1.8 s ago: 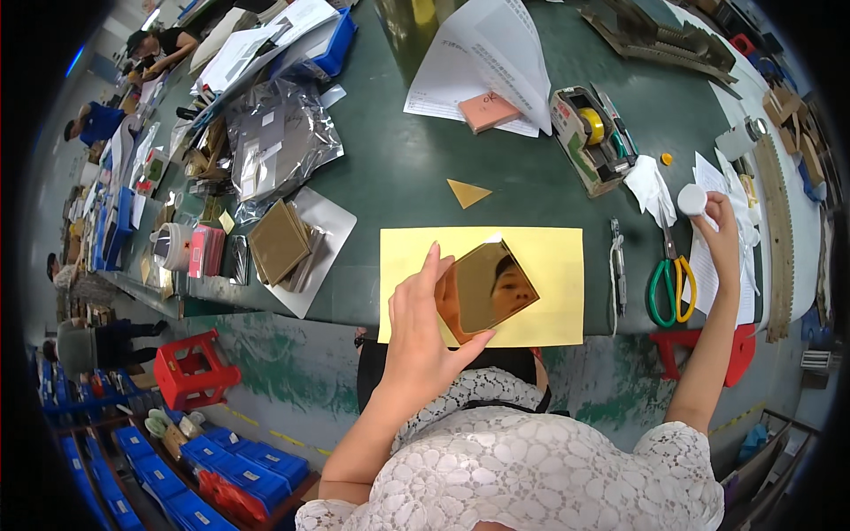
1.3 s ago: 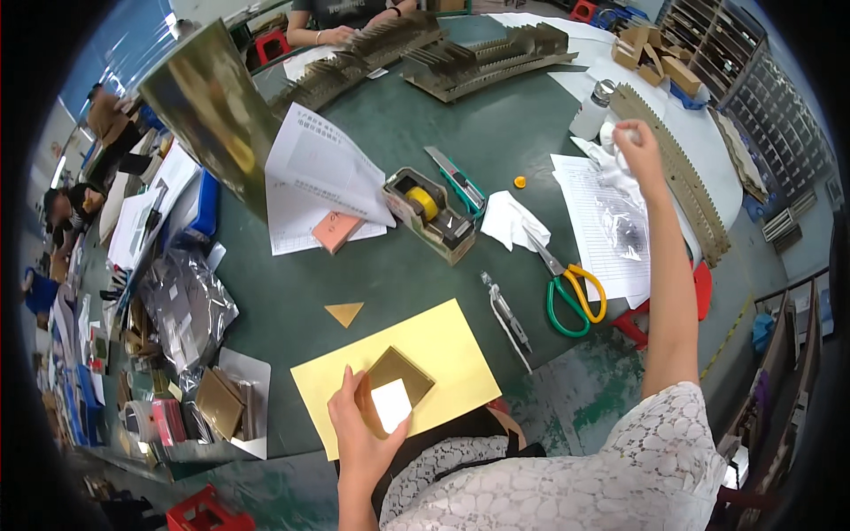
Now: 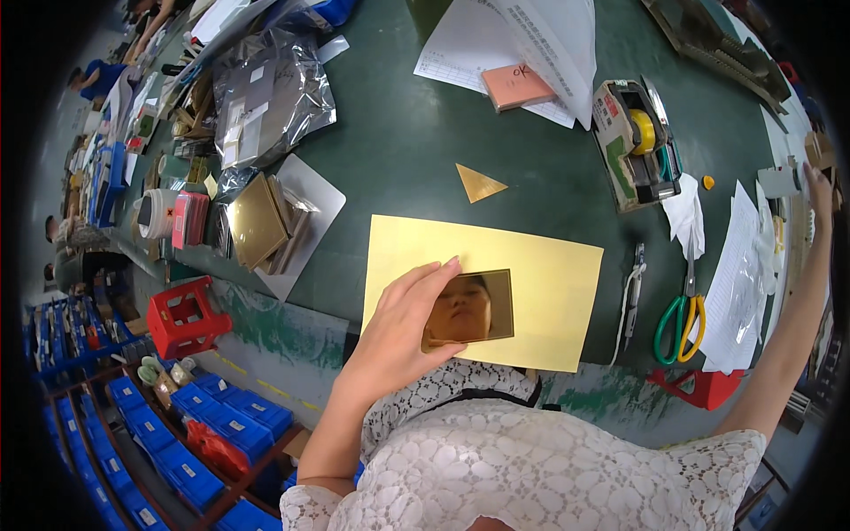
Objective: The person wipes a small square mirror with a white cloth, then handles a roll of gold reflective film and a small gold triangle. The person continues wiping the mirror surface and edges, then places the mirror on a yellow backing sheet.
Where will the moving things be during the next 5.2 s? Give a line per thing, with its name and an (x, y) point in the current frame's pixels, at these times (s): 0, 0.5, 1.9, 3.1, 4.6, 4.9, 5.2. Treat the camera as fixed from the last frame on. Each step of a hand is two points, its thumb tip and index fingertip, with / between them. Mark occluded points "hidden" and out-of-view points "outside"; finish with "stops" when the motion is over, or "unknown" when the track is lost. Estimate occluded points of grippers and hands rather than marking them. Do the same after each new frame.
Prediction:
wadded white wiping cloth: hidden (530, 326) (498, 283) (495, 332) (462, 282) (440, 278) (444, 299)
left hand: (458, 349)/(452, 263) (441, 346)/(428, 262) (446, 341)/(442, 273) (447, 343)/(443, 270) (440, 347)/(430, 336) (439, 342)/(430, 334) (439, 342)/(419, 317)
right hand: (807, 158)/(810, 156) (522, 342)/(530, 315) (497, 303)/(504, 285) (497, 354)/(491, 336) (459, 297)/(464, 275) (438, 295)/(445, 279) (442, 319)/(450, 303)

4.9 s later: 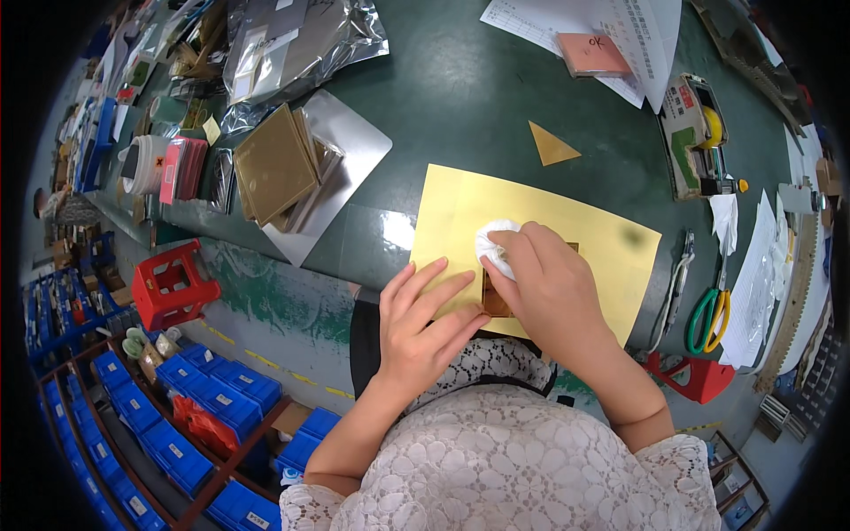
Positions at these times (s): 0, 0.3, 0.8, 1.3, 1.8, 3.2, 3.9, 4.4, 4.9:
wadded white wiping cloth: (498, 247) (499, 272) (500, 293) (496, 335) (523, 367) (508, 292) (509, 294) (520, 250) (573, 261)
left hand: (481, 320)/(474, 311) (480, 320)/(466, 291) (480, 323)/(487, 255) (469, 337)/(491, 251) (454, 332)/(455, 247) (450, 329)/(478, 315) (454, 332)/(477, 311) (451, 328)/(480, 314) (450, 326)/(480, 314)
right hand: (493, 267)/(505, 249) (493, 294)/(507, 278) (494, 319)/(504, 298) (494, 365)/(495, 341) (520, 392)/(520, 369) (503, 314)/(513, 296) (505, 315)/(515, 300) (516, 264)/(528, 250) (568, 273)/(579, 256)

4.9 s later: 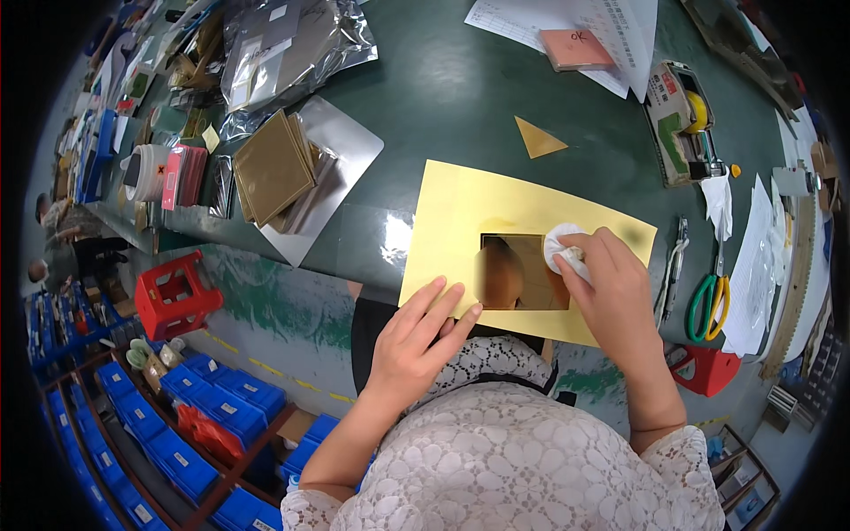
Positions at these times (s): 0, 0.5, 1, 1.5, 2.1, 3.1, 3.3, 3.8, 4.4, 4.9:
wadded white wiping cloth: (566, 251) (632, 247) (629, 251) (498, 260) (542, 260) (501, 276) (496, 276) (545, 279) (603, 282) (501, 290)
right hand: (562, 263)/(571, 246) (620, 248)/(632, 229) (622, 249)/(629, 231) (494, 285)/(496, 259) (543, 286)/(547, 261) (514, 309)/(507, 278) (511, 307)/(500, 278) (552, 311)/(545, 279) (603, 305)/(606, 277) (522, 321)/(506, 293)

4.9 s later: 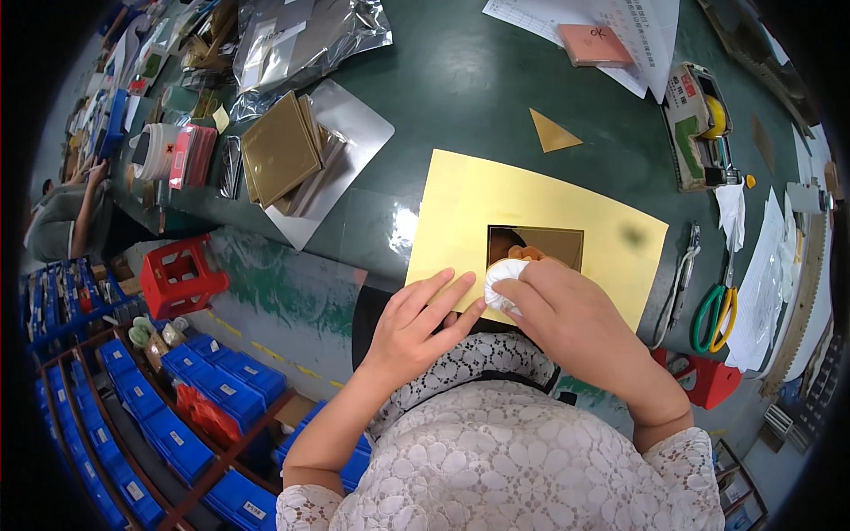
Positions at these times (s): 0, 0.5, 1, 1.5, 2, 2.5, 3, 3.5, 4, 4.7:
wadded white wiping cloth: (506, 285) (555, 288) (625, 284) (639, 272) (637, 275) (640, 273) (634, 280) (506, 271) (494, 250) (504, 301)
left hand: (461, 320)/(478, 305) (446, 311)/(477, 301) (437, 322)/(472, 305) (426, 325)/(462, 308) (422, 332)/(456, 311) (433, 323)/(464, 303) (455, 269)/(463, 245) (493, 217)/(491, 211) stops
right hand: (525, 319)/(510, 289) (564, 326)/(552, 293) (616, 310)/(620, 282) (623, 282)/(633, 258) (619, 290)/(636, 266) (625, 282)/(635, 261) (623, 282)/(639, 263) (513, 286)/(526, 264) (510, 257)/(529, 243) (508, 314)/(519, 294)

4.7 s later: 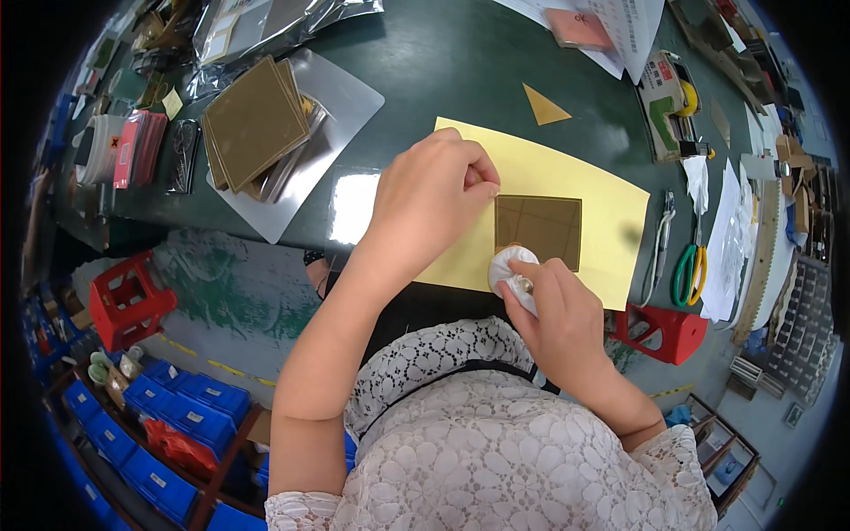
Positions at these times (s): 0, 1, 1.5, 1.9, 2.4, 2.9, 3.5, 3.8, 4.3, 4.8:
wadded white wiping cloth: (514, 275) (634, 238) (641, 241) (622, 213) (690, 227) (691, 238) stops
printed white paper sheets: (588, 24) (588, 24) (588, 24) (588, 24) (588, 24) (588, 24) (588, 24) outside (799, 211) (715, 277)
pink pad marked OK: (578, 29) (578, 29) (578, 29) (578, 29) (578, 29) (578, 29) (549, 37) (523, 25) (741, 133) (719, 270)
left hand: (484, 190)/(480, 184) (457, 309)/(446, 217) (485, 307)/(478, 199) (473, 292)/(472, 192) (474, 289)/(475, 188) (399, 240)/(398, 182) (540, 51)/(530, 21) (526, 41)/(515, 7) (699, 151)/(719, 100) (707, 276)/(712, 253)
right hand: (507, 290)/(520, 268) (635, 245)/(630, 228) (641, 252)/(639, 234) (600, 235)/(626, 222) (674, 243)/(689, 235) (658, 117)/(700, 77) (638, 47)/(682, 2) outside (806, 258)/(807, 247) (727, 315)/(738, 318)

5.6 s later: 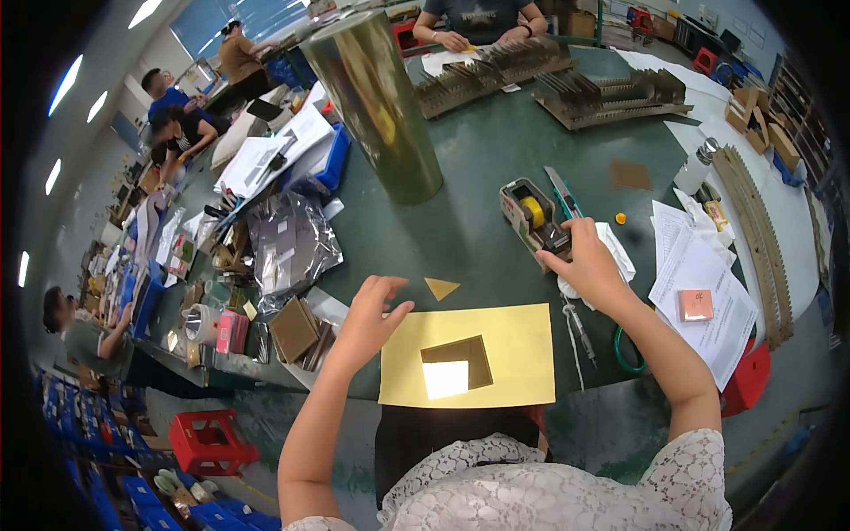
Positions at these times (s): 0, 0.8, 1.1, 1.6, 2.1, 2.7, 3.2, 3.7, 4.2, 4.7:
wadded white wiping cloth: hidden (720, 263) (709, 246) stops
small gold triangle: (441, 288) (440, 286) (436, 288) (382, 281) (376, 272) (521, 315) (616, 291) hidden hidden hidden
tape dispenser with yellow tape: (534, 223) (536, 221) (536, 221) (573, 221) (655, 233) (654, 224) stops
left hand: (408, 305)/(405, 282) (437, 298)/(428, 281) (432, 293)/(428, 281) (369, 280)/(373, 274) (359, 269)/(364, 264) (499, 312)/(502, 310) (376, 49)/(347, 27) (397, 319)/(391, 271) (301, 364)/(277, 329) (305, 368)/(277, 329)
right hand: (542, 256)/(567, 227) (721, 267)/(727, 262) (565, 270)/(582, 226) (598, 234)/(610, 225) (661, 258)/(678, 246) (513, 327)/(512, 295) (624, 281)/(629, 264) (512, 188)/(535, 158) (504, 176)/(524, 164) (499, 177)/(513, 128)

